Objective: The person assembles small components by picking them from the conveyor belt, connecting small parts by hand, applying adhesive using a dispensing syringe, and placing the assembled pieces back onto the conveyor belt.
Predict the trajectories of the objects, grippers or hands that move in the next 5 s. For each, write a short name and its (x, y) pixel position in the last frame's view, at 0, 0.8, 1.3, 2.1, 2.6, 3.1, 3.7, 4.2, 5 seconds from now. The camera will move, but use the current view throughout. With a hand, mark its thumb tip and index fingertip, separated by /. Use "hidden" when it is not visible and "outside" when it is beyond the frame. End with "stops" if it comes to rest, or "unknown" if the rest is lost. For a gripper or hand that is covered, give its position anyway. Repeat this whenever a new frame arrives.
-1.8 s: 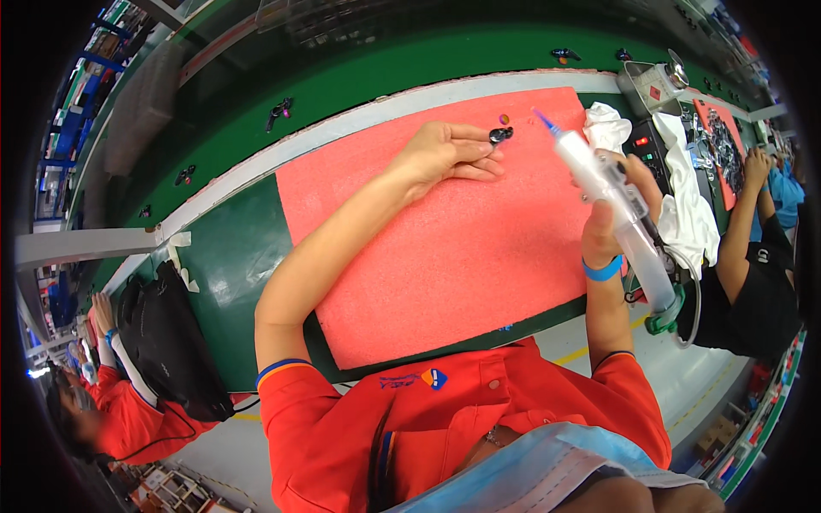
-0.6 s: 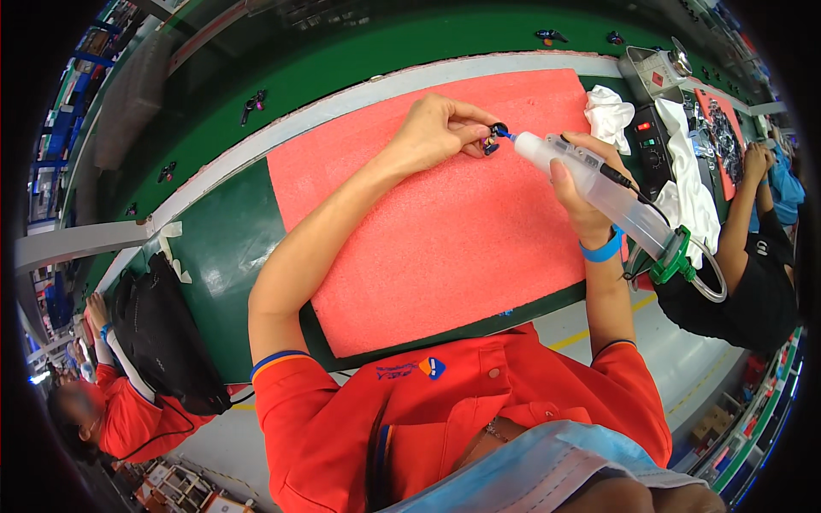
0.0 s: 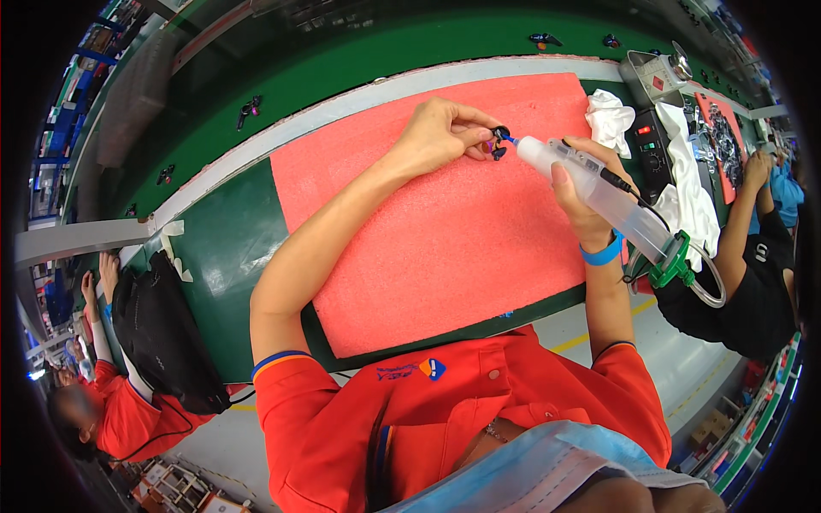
adhesive dispensing syringe with blue tip: (605, 199) (606, 201) (601, 199) (607, 191) (604, 188) (603, 187) (602, 189) (619, 164) (600, 135)
small black earbud assembly: (498, 140) (495, 143) (510, 125) (519, 133) (523, 135) (524, 134) (519, 132) (359, 67) (297, 111)
left hand: (489, 133)/(497, 128) (489, 134)/(497, 129) (483, 125)/(493, 125) (479, 126)/(475, 127) (481, 130)/(478, 131) (484, 130)/(481, 129) (484, 131)/(481, 129) (374, 56)/(369, 50) (394, 127)/(382, 130)
right hand: (552, 164)/(571, 139) (553, 166)/(571, 140) (554, 169)/(575, 138) (568, 158)/(603, 122) (563, 154)/(599, 119) (563, 154)/(596, 121) (566, 156)/(596, 125) (600, 142)/(617, 120) (594, 132)/(607, 108)

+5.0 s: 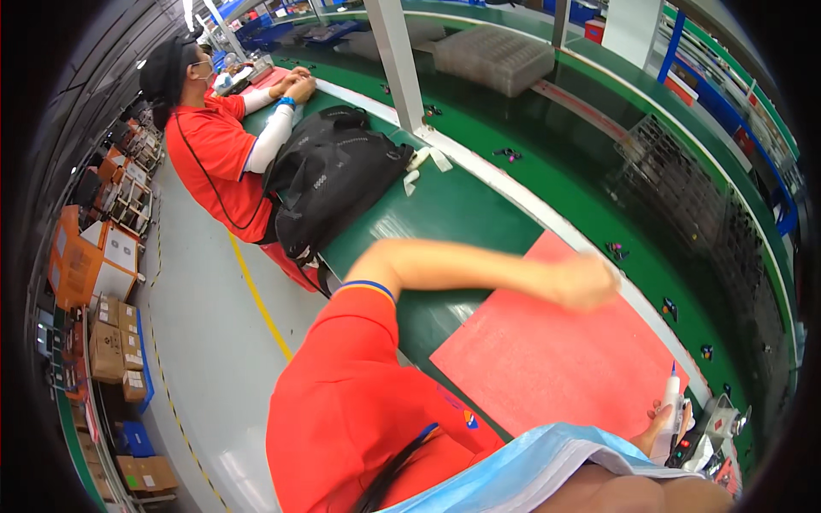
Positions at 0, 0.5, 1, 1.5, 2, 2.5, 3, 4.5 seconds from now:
adhesive dispensing syringe with blue tip: (668, 413) (668, 424) (667, 433) (662, 439) (657, 441) (658, 444) (656, 443) (670, 420)
small black earbud assembly: (617, 250) (617, 250) (617, 250) (614, 242) (609, 241) (585, 215) (560, 191) (560, 191)
small black earbud assembly: (670, 308) (670, 308) (670, 308) (670, 308) (670, 308) (670, 308) hidden (616, 374)
left hand: (603, 299)/(597, 292) (608, 349)/(595, 338) (608, 326)/(602, 319) (592, 233)/(606, 230) (597, 226)/(604, 230) (600, 201)/(611, 197) (651, 278)/(650, 281) (603, 366)/(603, 361)

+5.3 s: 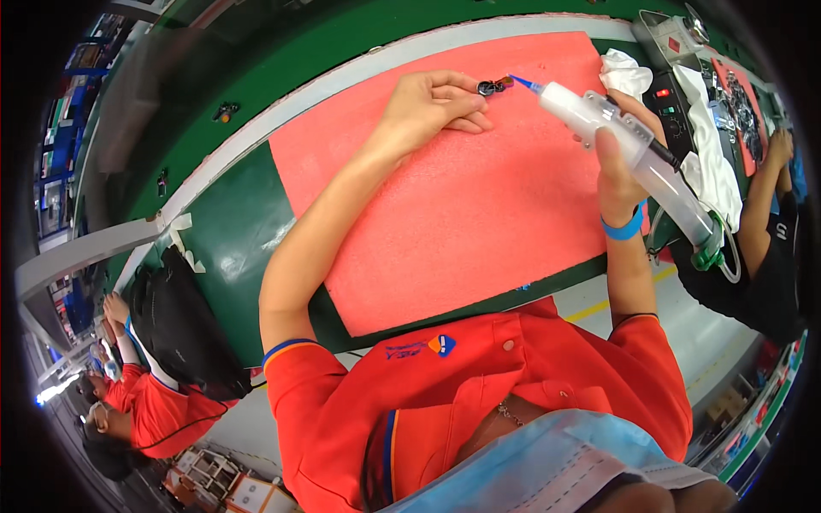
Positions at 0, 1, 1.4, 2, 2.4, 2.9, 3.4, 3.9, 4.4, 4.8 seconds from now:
adhesive dispensing syringe with blue tip: (631, 154) (611, 163) (610, 159) (624, 153) (633, 160) (604, 165) (604, 164) (605, 165) (618, 160) (611, 153)
small black earbud assembly: (493, 86) (504, 101) (501, 104) (495, 103) (473, 112) (475, 121) (474, 124) (473, 119) (298, 51) (279, 65)
small black earbud assembly: outside outside outside outside outside outside outside outside outside (496, 15)
left hand: (485, 100)/(479, 91) (489, 107)/(485, 97) (485, 108)/(482, 96) (478, 107)/(475, 99) (474, 108)/(486, 98) (475, 109)/(485, 100) (474, 110)/(484, 102) (468, 100)/(479, 92) (291, 45)/(294, 35) (398, 7)/(402, 7)
right hand: (597, 129)/(614, 87) (551, 135)/(570, 102) (555, 132)/(568, 102) (581, 126)/(605, 89) (603, 135)/(619, 95) (548, 138)/(568, 101) (545, 137)/(565, 103) (554, 139)/(576, 99) (574, 133)/(600, 94) (564, 126)/(587, 89)

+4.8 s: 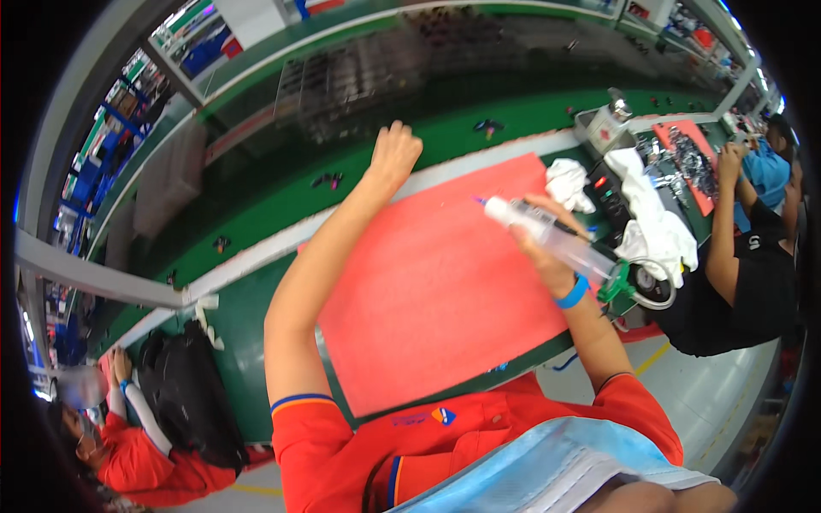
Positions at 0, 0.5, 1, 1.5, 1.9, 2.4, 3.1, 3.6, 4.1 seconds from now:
adhesive dispensing syringe with blue tip: (554, 240) (558, 242) (572, 235) (556, 251) (548, 247) (545, 250) (550, 244) (576, 236) (545, 255)
small black earbud assembly: (422, 168) (440, 191) (459, 200) (465, 215) (468, 221) (470, 223) (471, 224) (453, 223) (458, 233)
left hand: (403, 150)/(406, 150) (426, 186)/(420, 192) (446, 209)/(442, 211) (459, 230)/(456, 224) (460, 233)/(458, 225) (462, 235)/(459, 227) (462, 233)/(459, 226) (451, 220)/(460, 213) (453, 228)/(461, 222)
right hand: (517, 229)/(530, 198) (519, 230)/(532, 202) (533, 224)/(540, 193) (516, 242)/(529, 209) (506, 239)/(517, 210) (503, 240)/(513, 213) (507, 237)/(516, 211) (566, 231)/(575, 192) (505, 246)/(516, 216)

